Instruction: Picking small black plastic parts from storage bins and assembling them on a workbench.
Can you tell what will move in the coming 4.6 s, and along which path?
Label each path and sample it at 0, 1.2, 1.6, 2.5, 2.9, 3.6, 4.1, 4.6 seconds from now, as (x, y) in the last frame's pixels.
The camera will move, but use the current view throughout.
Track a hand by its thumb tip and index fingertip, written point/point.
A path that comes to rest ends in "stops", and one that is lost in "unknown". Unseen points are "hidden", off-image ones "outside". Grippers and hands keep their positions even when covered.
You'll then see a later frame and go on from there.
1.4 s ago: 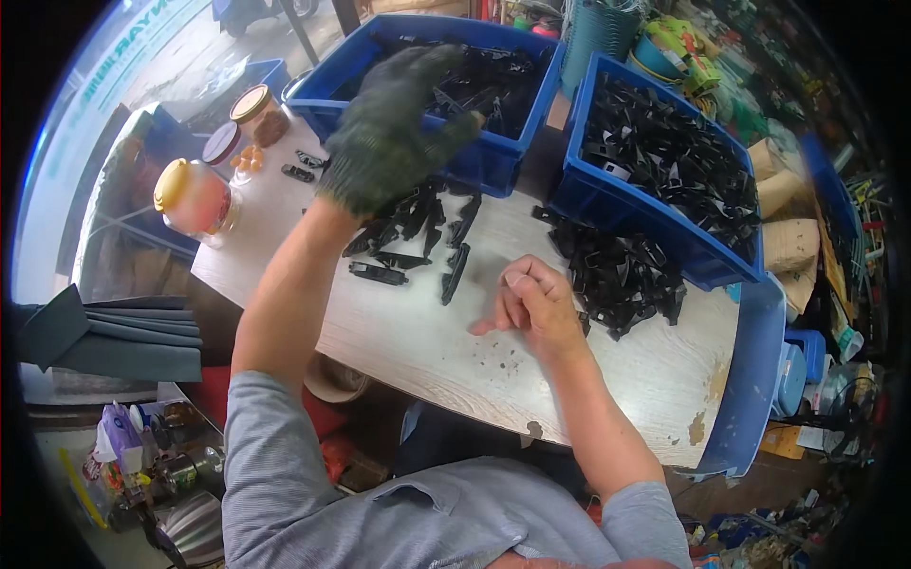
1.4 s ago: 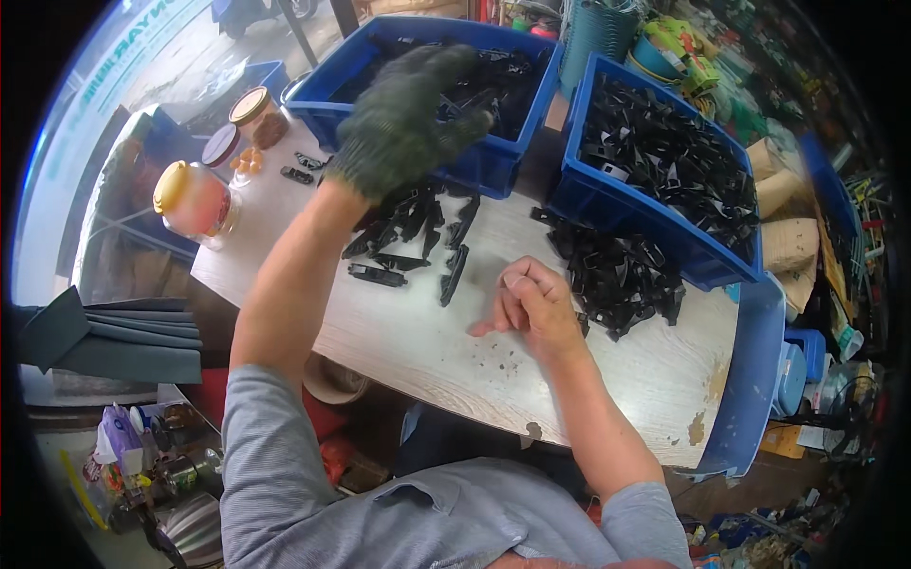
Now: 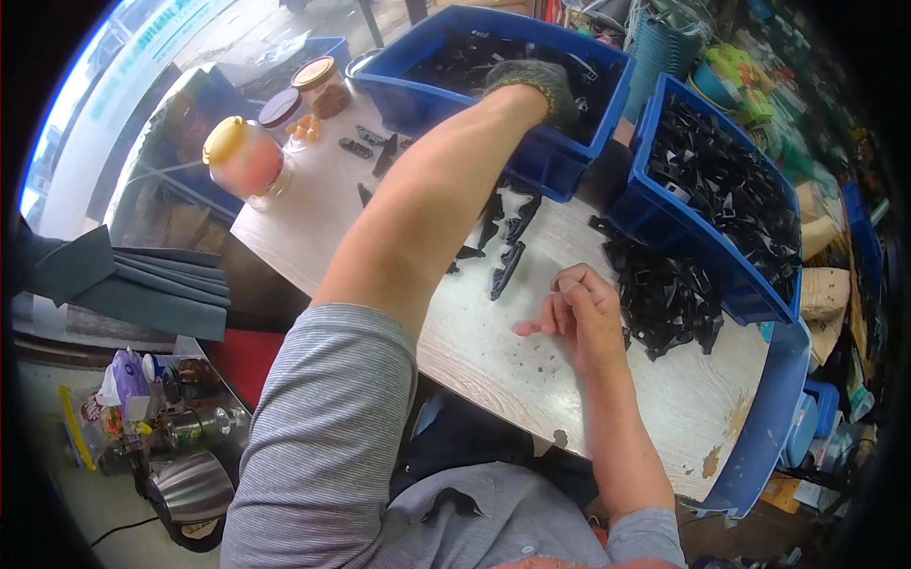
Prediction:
handful of black plastic parts: hidden (471, 194) (498, 200) stops
handful of black plastic parts: hidden hidden hidden hidden hidden (547, 108) (543, 68) (408, 102)
left hand: (562, 111)/(549, 88) (471, 147)/(451, 122) (514, 132)/(482, 86) (561, 103)/(556, 54) (558, 107)/(559, 61) (560, 109)/(562, 85) (561, 70)/(564, 46) (427, 105)/(415, 73)

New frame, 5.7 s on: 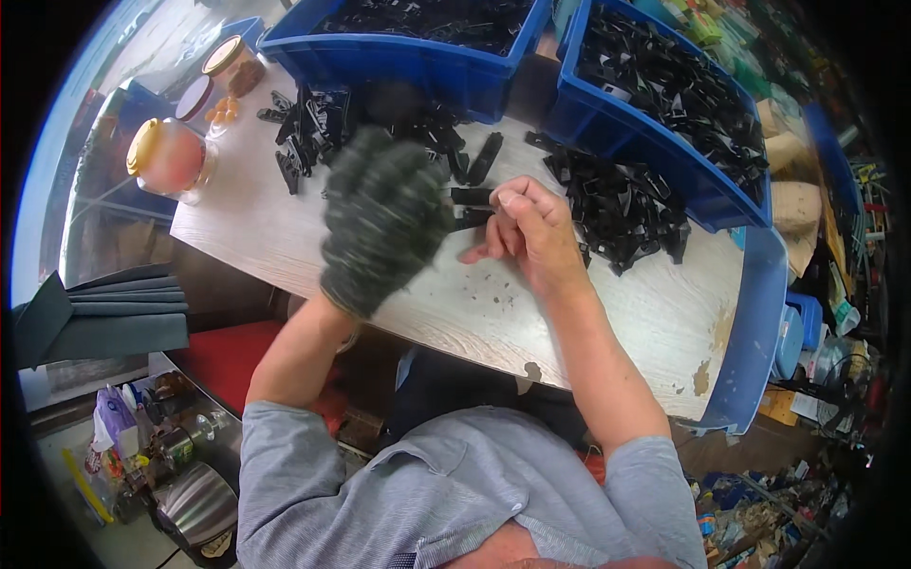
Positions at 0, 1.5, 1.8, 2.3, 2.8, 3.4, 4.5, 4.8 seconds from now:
long black plastic clip base: (467, 220) (467, 220) (467, 220) (467, 220) hidden hidden (567, 301) (576, 301)
short black plastic clip lever: hidden (580, 241) (576, 243) (567, 264) (557, 287) (577, 287) (587, 295) (584, 294)
left hand: (432, 189)/(431, 165) (486, 271)/(506, 255) (529, 271)/(540, 242) (544, 280)/(550, 255) (516, 264)/(508, 228) (471, 212)/(467, 188) (550, 297)/(554, 273) (569, 295)/(568, 260)
right hand: (506, 195)/(495, 205) (575, 249)/(589, 261) (578, 251)/(584, 263) (561, 271)/(553, 286) (570, 276)/(559, 290) (596, 274)/(579, 291) (610, 283)/(584, 296) (605, 280)/(588, 297)

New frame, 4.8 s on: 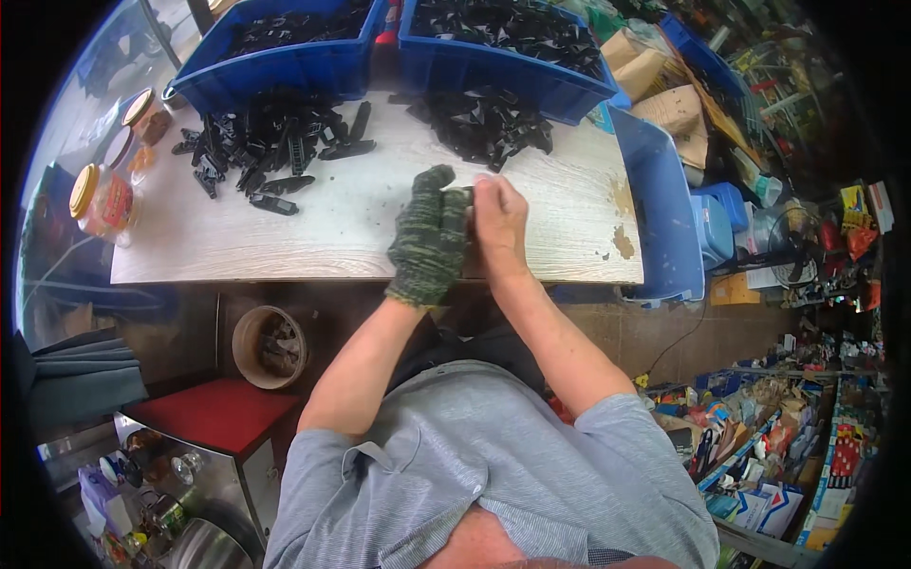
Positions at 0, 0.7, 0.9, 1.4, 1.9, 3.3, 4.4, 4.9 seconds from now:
long black plastic clip base: (467, 202) (599, 164) hidden hidden hidden hidden hidden hidden
short black plastic clip lever: (471, 193) (611, 168) hidden hidden hidden hidden hidden hidden
long black plastic clip base: (347, 149) (397, 155) (408, 157) (413, 157) (391, 162) (463, 193) (580, 164) hidden
short black plastic clip lever: hidden hidden hidden (494, 160) (480, 179) (480, 184) (593, 167) hidden
left hand: (456, 195)/(446, 171) (372, 170)/(378, 144) (394, 183)/(407, 158) (413, 184)/(417, 161) (467, 189)/(470, 165) (450, 195)/(449, 172) (390, 151)/(393, 134) (420, 182)/(423, 165)
right hand: (484, 176)/(477, 199) (619, 163)/(606, 169) (589, 159)/(584, 164) (480, 164)/(483, 165) (484, 176)/(477, 185) (494, 168)/(482, 189) (603, 159)/(586, 171) (513, 160)/(524, 174)

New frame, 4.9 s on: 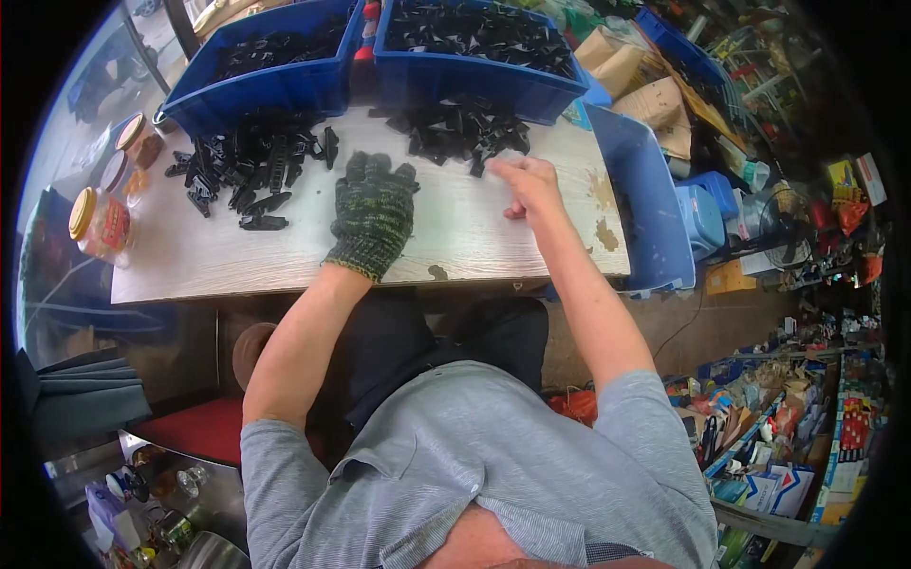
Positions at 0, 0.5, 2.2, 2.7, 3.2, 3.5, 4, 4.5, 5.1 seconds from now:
long black plastic clip base: hidden (411, 169) (467, 206) (532, 181) (579, 165) hidden hidden hidden hidden
short black plastic clip lever: hidden (499, 170) (482, 199) (545, 182) (593, 172) hidden hidden hidden hidden
long black plastic clip base: (263, 223) (263, 223) (263, 223) (263, 223) (310, 217) (337, 214) (384, 189) (373, 202) (373, 202)
short black plastic clip lever: hidden hidden (491, 171) (491, 171) (491, 171) (491, 171) (495, 170) (466, 196) (449, 200)
left hand: (402, 191)/(404, 174) (430, 192)/(419, 166) (457, 199)/(451, 187) (488, 207)/(475, 188) (286, 224)/(269, 209) (336, 231)/(325, 212) (381, 202)/(378, 180) (456, 202)/(454, 177) (446, 188)/(446, 184)
right hand: (491, 163)/(503, 176) (495, 161)/(501, 175) (497, 186)/(484, 204) (502, 190)/(496, 210) (602, 169)/(588, 181) (556, 162)/(554, 176) (500, 168)/(506, 174) (474, 191)/(481, 211) (462, 190)/(453, 206)

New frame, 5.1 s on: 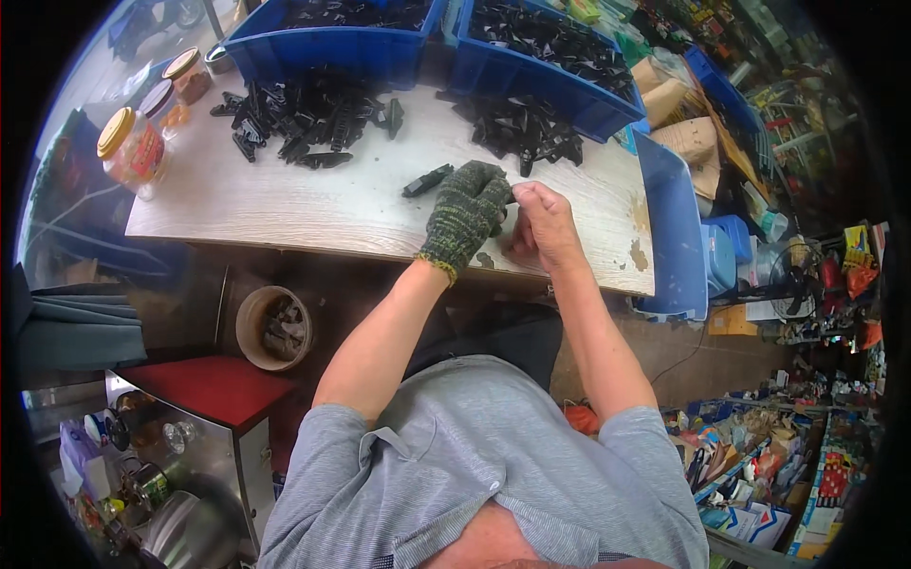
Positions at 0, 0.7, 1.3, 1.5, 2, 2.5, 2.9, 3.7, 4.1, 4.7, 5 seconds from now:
long black plastic clip base: (427, 181) (489, 197) (525, 207) hidden hidden hidden hidden hidden hidden hidden hidden
short black plastic clip lever: (511, 192) (523, 193) (532, 200) hidden hidden hidden hidden hidden hidden hidden hidden
long black plastic clip base: (394, 118) (394, 118) (394, 118) (394, 118) (395, 107) (448, 136) (436, 131) (418, 141) (435, 140) (505, 197) (529, 197)
short black plastic clip lever: hidden hidden hidden hidden hidden hidden (536, 173) (495, 188) (511, 188) (521, 188) (533, 192)
left hand: (506, 181)/(504, 178) (471, 205)/(469, 191) (513, 199)/(512, 186) (516, 199)/(509, 182) (411, 129)/(408, 110) (430, 154)/(448, 137) (431, 147)/(443, 125) (482, 175)/(477, 160) (427, 146)/(416, 134) (496, 198)/(497, 178) (520, 198)/(515, 177)
right hand: (520, 186)/(508, 200) (536, 184)/(525, 206) (542, 186)/(531, 210) (545, 186)/(531, 207) (640, 182)/(629, 192) (521, 165)/(534, 177) (533, 168)/(533, 180) (502, 179)/(496, 199) (524, 173)/(513, 197) (537, 178)/(523, 198) (544, 180)/(532, 202)

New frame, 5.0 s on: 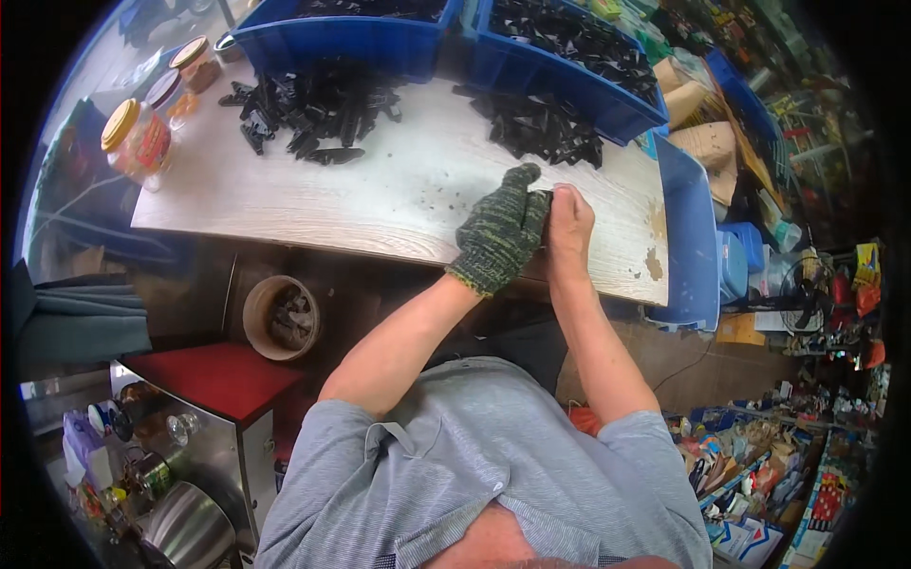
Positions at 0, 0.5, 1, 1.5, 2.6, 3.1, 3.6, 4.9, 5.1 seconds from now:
long black plastic clip base: (545, 201) (519, 197) (576, 187) hidden hidden hidden hidden hidden hidden
short black plastic clip lever: (549, 196) (536, 194) (590, 190) hidden hidden hidden hidden hidden hidden
long black plastic clip base: hidden hidden (418, 154) (449, 168) (446, 177) (446, 177) (462, 170) (540, 212) (541, 211)
left hand: (536, 202)/(531, 179) (355, 123)/(345, 113) (411, 162)/(413, 152) (437, 178)/(438, 157) (556, 213)/(556, 191) (538, 178)/(533, 168) (457, 179)/(449, 162) (530, 205)/(527, 196) (535, 200)/(534, 187)
right hand: (561, 183)/(548, 207) (551, 182)/(536, 198) (605, 185)/(590, 201) (628, 180)/(624, 182) (562, 194)/(560, 209) (549, 191)/(541, 189) (571, 191)/(560, 206) (571, 198)/(559, 217) (570, 201)/(559, 218)

